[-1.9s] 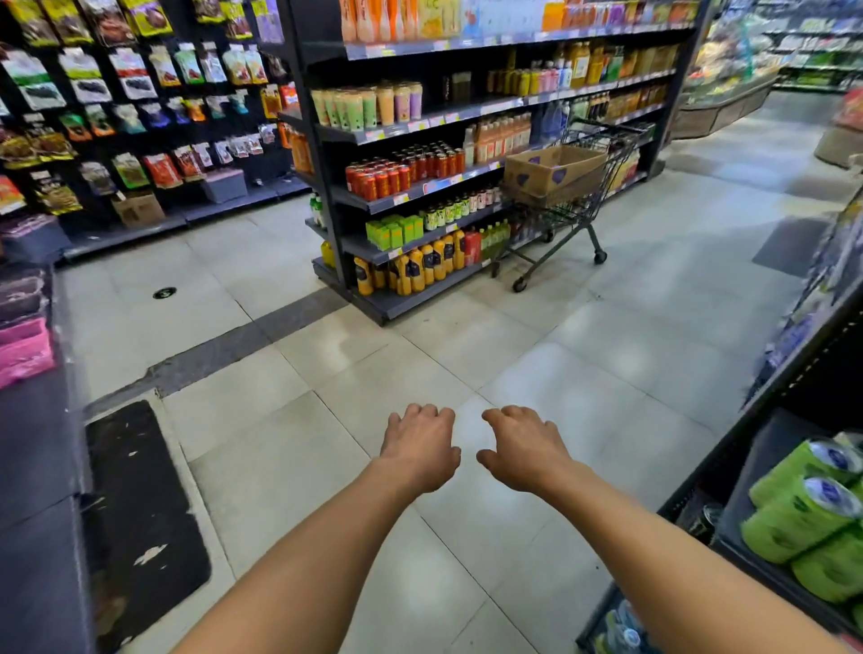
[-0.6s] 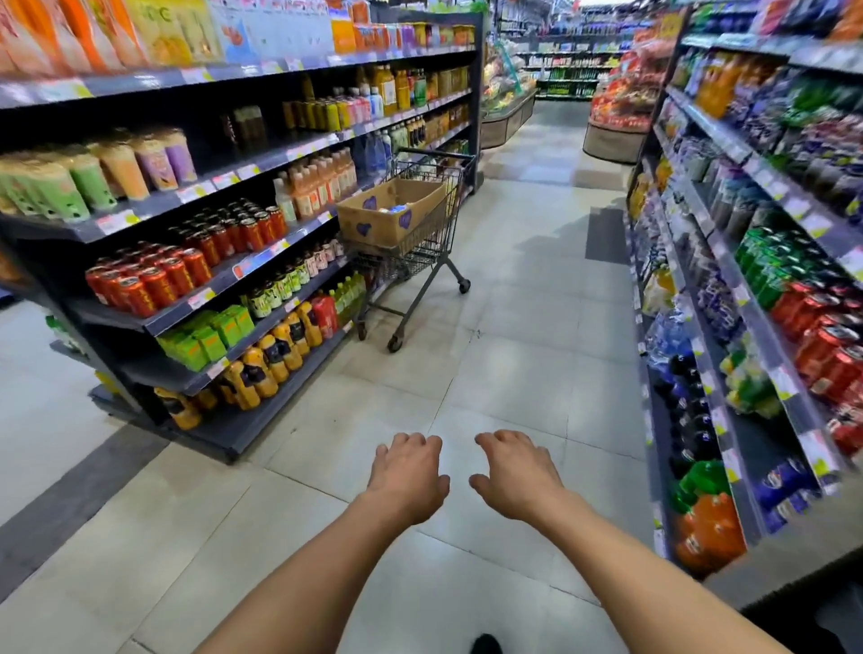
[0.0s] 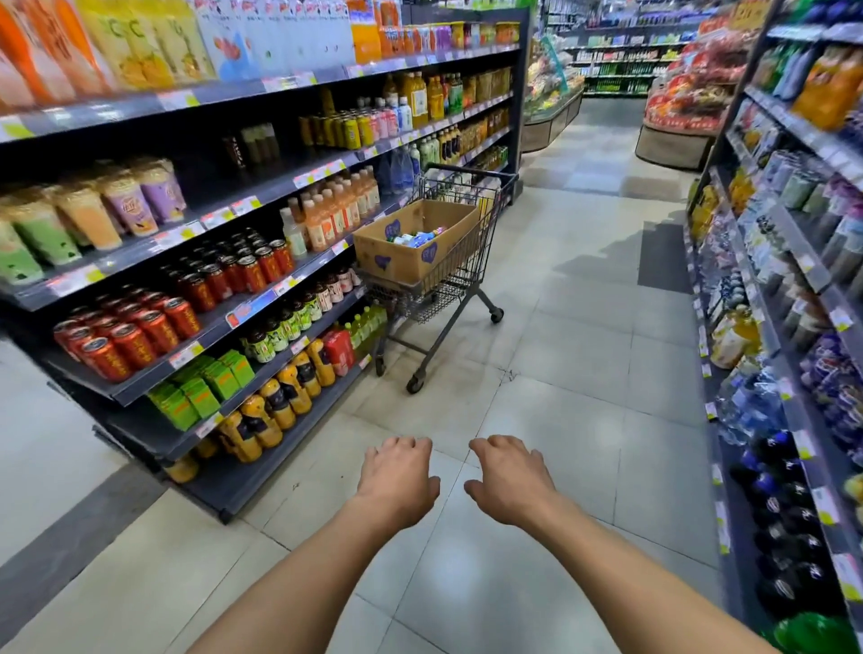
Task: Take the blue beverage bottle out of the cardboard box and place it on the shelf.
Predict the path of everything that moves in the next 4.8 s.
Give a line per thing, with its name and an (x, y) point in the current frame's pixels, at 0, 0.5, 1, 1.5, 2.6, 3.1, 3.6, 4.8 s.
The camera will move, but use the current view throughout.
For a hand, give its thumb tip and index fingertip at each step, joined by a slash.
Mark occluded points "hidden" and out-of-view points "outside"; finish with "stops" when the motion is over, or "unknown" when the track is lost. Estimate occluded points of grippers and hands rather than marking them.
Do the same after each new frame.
blue bottle with yellow cap: hidden hidden hidden hidden (423, 229) (423, 229) (422, 236) (394, 195)
blue bottle with yellow cap: hidden hidden hidden hidden (437, 245) (437, 245) (438, 257) (421, 189)
left hand: (436, 471)/(427, 443) (422, 346)/(416, 333) (440, 277)/(434, 273) (444, 235)/(437, 229) (419, 221)/(412, 221) (415, 242)/(408, 241) (412, 250)/(407, 247) (407, 213)/(392, 213)
right hand: (470, 476)/(475, 444) (445, 347)/(453, 332) (457, 279)/(463, 270) (458, 235)/(459, 230) (436, 213)/(434, 209) (447, 233)/(443, 236) (450, 242)/(446, 250) (416, 180)/(415, 179)

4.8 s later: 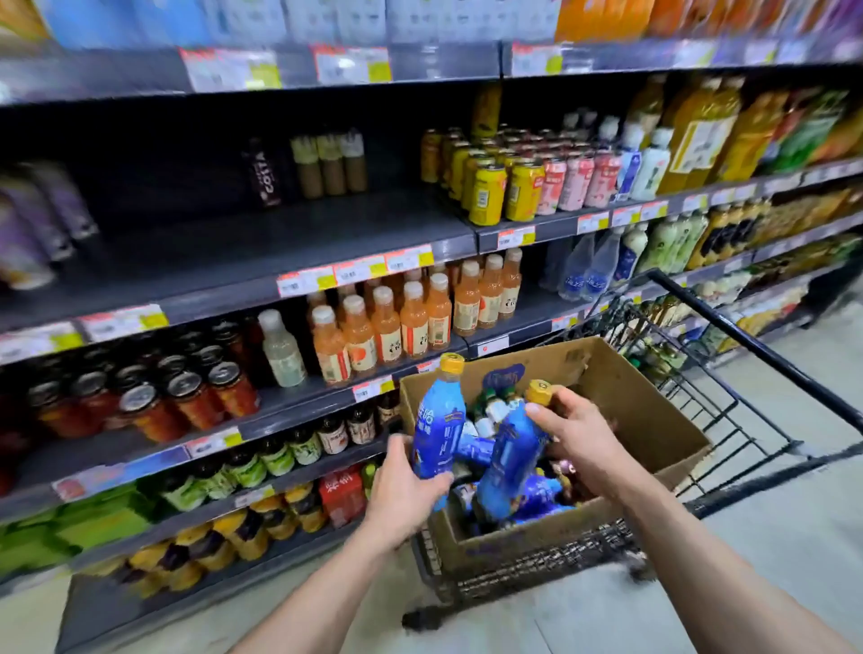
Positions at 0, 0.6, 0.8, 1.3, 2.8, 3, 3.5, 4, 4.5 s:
blue bottle with yellow cap: (438, 425) (283, 488) (194, 494) outside outside outside (5, 228) (23, 214) (77, 180)
blue bottle with yellow cap: (512, 456) (393, 463) (311, 456) (72, 345) (147, 203) (152, 185) (161, 168) stops
left hand: (452, 479)/(421, 454) (330, 531)/(273, 528) (261, 527)/(199, 531) (50, 443)/outside (77, 265)/(9, 269) (83, 275)/(16, 273) (83, 286)/(31, 277) (96, 271)/(42, 262) (133, 232)/(82, 222)
right hand: (526, 407)/(523, 403) (402, 381)/(389, 371) (326, 371)/(312, 359) (97, 263)/(76, 246) (147, 256)/(183, 228) (158, 237)/(183, 210) (167, 227)/(192, 205) (171, 227)/(186, 209) (115, 310)/(133, 281)

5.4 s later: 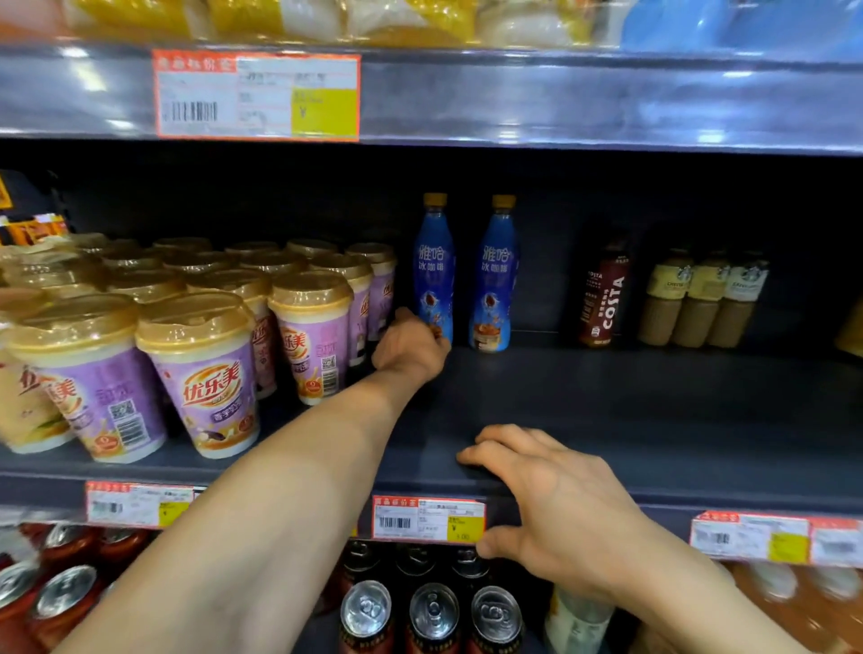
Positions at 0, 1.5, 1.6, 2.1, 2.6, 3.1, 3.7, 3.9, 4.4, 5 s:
left hand: (444, 336)/(407, 320) outside outside outside outside outside outside unknown
right hand: (470, 553)/(453, 448) outside outside outside outside outside outside unknown

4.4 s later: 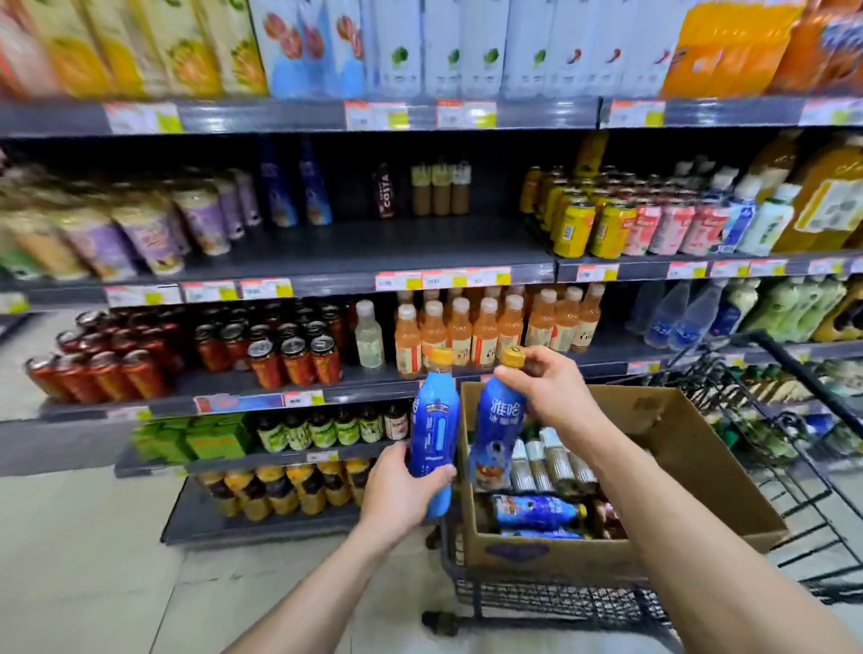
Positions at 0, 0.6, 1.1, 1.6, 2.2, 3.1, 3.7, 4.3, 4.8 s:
blue bottle with yellow cap: (433, 432) (299, 392) (227, 295) (239, 229) (250, 217) (276, 206) (286, 195) (290, 203) (290, 203)
blue bottle with yellow cap: (498, 422) (363, 363) (261, 231) (283, 199) (303, 201) (309, 189) stops
left hand: (454, 467)/(430, 450) (318, 420)/(285, 410) (221, 327)/(187, 315) (229, 252)/(193, 235) (255, 236)/(226, 231) (277, 245)/(249, 232) (285, 225)/(263, 220) (284, 239)/(271, 232) (283, 283)/(279, 264)
right hand: (496, 368)/(502, 361) (367, 308)/(370, 303) (262, 185)/(265, 174) (282, 166)/(281, 156) (291, 248)/(316, 242) (311, 240)/(335, 236) (292, 293)/(307, 258) stops

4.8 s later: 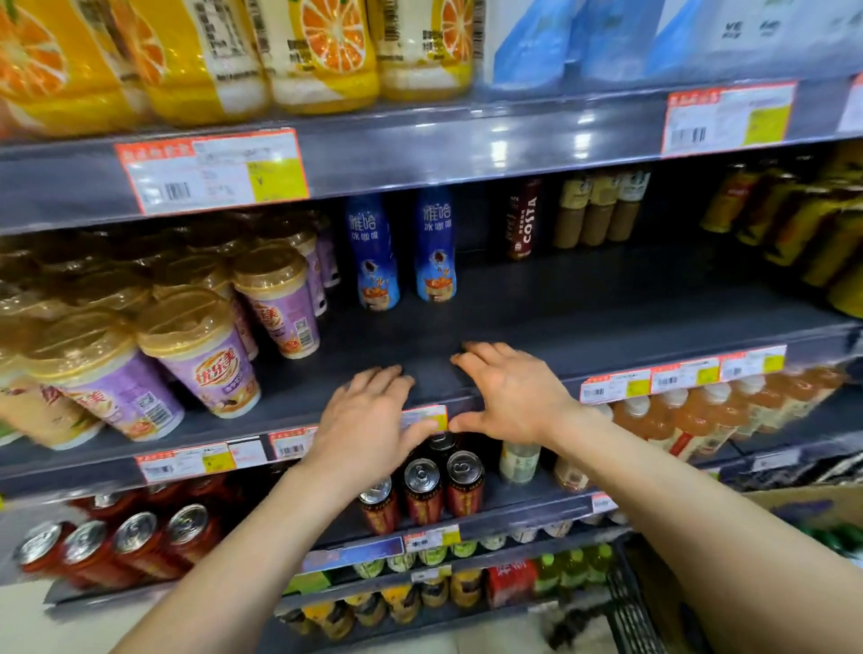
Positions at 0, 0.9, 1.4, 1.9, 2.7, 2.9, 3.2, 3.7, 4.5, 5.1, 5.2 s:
blue bottle with yellow cap: hidden hidden outside outside outside outside outside outside outside (354, 514) (348, 481)
blue bottle with yellow cap: hidden hidden outside outside outside outside outside outside (847, 637) (498, 337) (478, 315)
left hand: (433, 416)/(408, 370) outside/(595, 615) outside outside outside outside outside outside outside (386, 591)/(340, 549) (378, 548)/(335, 516)
right hand: (449, 427)/(456, 355) outside/(709, 599) outside outside outside outside outside outside (810, 521)/(802, 499) (480, 250)/(491, 244) (465, 233)/(473, 228)

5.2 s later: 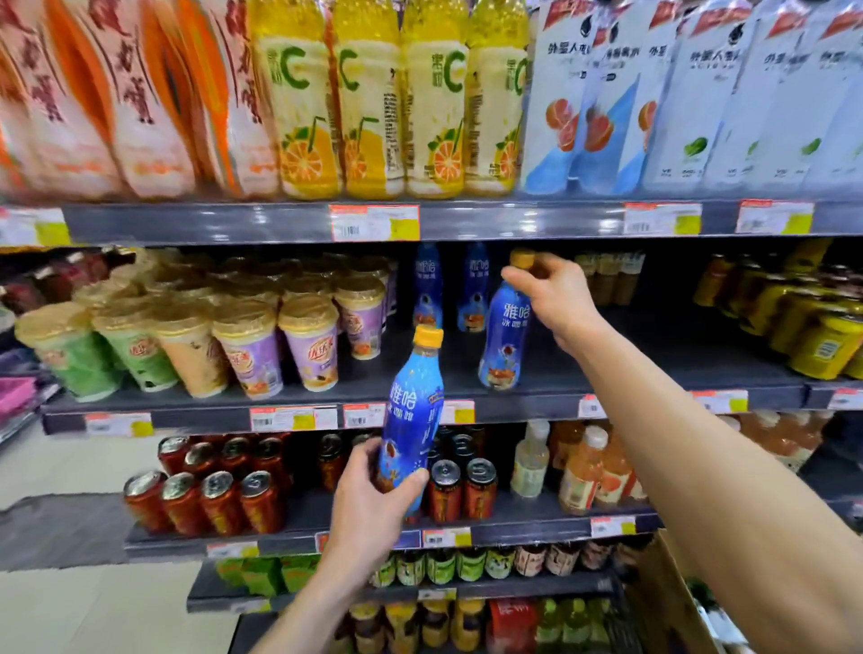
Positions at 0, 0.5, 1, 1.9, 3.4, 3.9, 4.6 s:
blue bottle with yellow cap: (411, 421) (405, 337) (406, 320) (417, 308) (432, 294) stops
blue bottle with yellow cap: (507, 324) (490, 309) (481, 297) stops
left hand: (424, 476)/(397, 450) (421, 390)/(388, 369) (426, 364)/(397, 347) (437, 348)/(405, 337) (444, 353)/(422, 344) (452, 421)/(436, 377) outside/(628, 585)
right hand: (502, 273)/(508, 270) (478, 274)/(491, 269) (461, 348)/(489, 336) (462, 371)/(484, 366) (464, 415)/(477, 365) (467, 413)/(481, 364) (684, 636)/(689, 598)

